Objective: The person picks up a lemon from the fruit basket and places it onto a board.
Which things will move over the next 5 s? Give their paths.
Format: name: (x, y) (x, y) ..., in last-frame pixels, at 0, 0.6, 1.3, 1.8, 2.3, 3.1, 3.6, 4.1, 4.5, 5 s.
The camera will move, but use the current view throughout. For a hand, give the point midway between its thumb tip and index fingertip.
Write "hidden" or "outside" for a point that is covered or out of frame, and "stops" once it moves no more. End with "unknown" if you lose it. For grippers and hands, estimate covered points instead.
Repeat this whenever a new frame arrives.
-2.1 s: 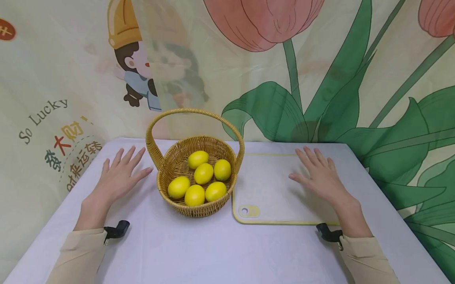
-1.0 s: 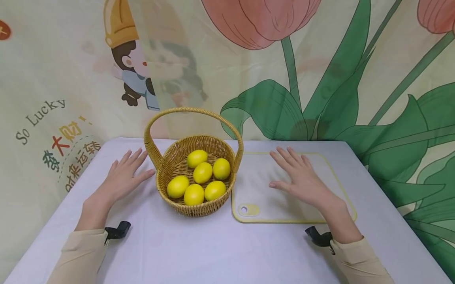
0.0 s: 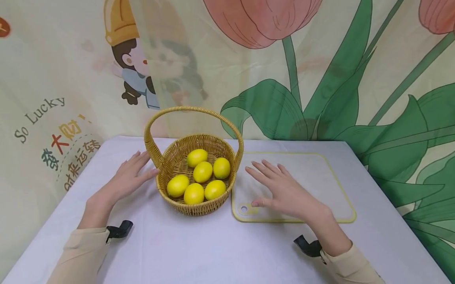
left hand: (152, 160) (156, 159) (160, 160) stops
right hand: (248, 186) (239, 195) (221, 200) (207, 195) (193, 185) (176, 183) (171, 187) stops

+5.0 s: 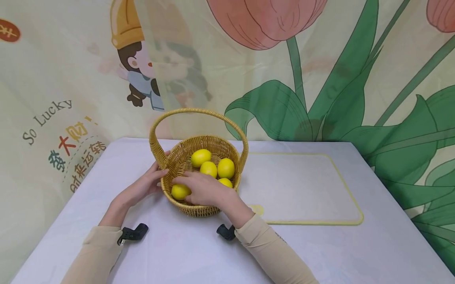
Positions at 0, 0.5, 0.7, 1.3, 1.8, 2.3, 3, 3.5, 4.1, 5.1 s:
yellow lemon: (181, 191) (181, 187) (183, 186) (195, 180) (202, 179) (218, 170) (248, 154) (268, 140) (262, 143) (254, 153)
right hand: (177, 191) (176, 189) (177, 189) (190, 182) (195, 181) (210, 172) (237, 155) (258, 138) (253, 137) (245, 149)

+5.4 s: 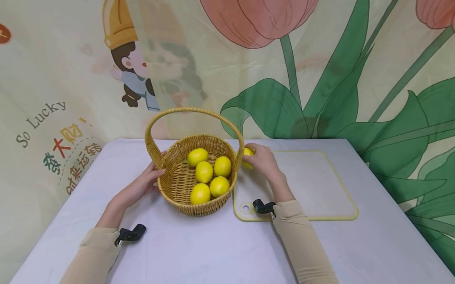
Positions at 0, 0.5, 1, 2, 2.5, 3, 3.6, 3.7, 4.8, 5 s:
right hand: (240, 152) (239, 154) (240, 156) (241, 155) (241, 156) (244, 159) (243, 159) (243, 159) (248, 152) (250, 149)

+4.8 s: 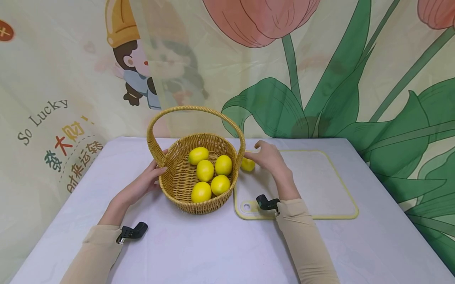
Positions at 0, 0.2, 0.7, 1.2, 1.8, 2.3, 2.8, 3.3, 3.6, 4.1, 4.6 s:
right hand: (249, 151) (250, 148) (256, 140) (257, 132) (255, 129) (244, 136) (232, 147) (213, 162) (207, 169) (200, 177) (196, 183)

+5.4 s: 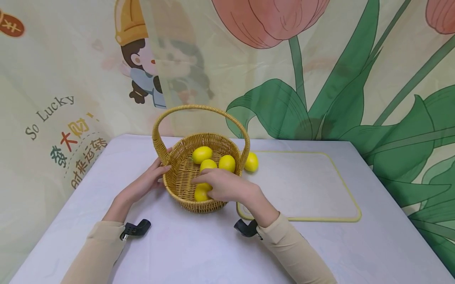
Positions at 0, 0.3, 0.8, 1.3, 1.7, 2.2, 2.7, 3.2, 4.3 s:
yellow lemon: (203, 192) (203, 192) (197, 192) (196, 191) (197, 190) (196, 187) (197, 184) (199, 179) (206, 169)
right hand: (200, 188) (201, 190) (196, 188) (193, 191) (193, 193) (193, 187) (195, 183) (195, 179) (205, 170)

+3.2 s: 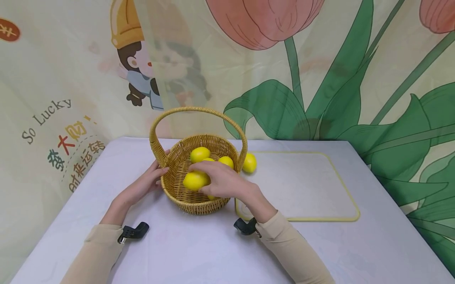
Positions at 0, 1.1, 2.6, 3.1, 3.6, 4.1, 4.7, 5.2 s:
yellow lemon: (196, 181) (203, 170) (251, 140) (259, 139) (262, 137) (264, 137) (263, 139) (265, 143)
right hand: (193, 181) (202, 171) (245, 142) (252, 139) (255, 137) (258, 137) (258, 139) (261, 141)

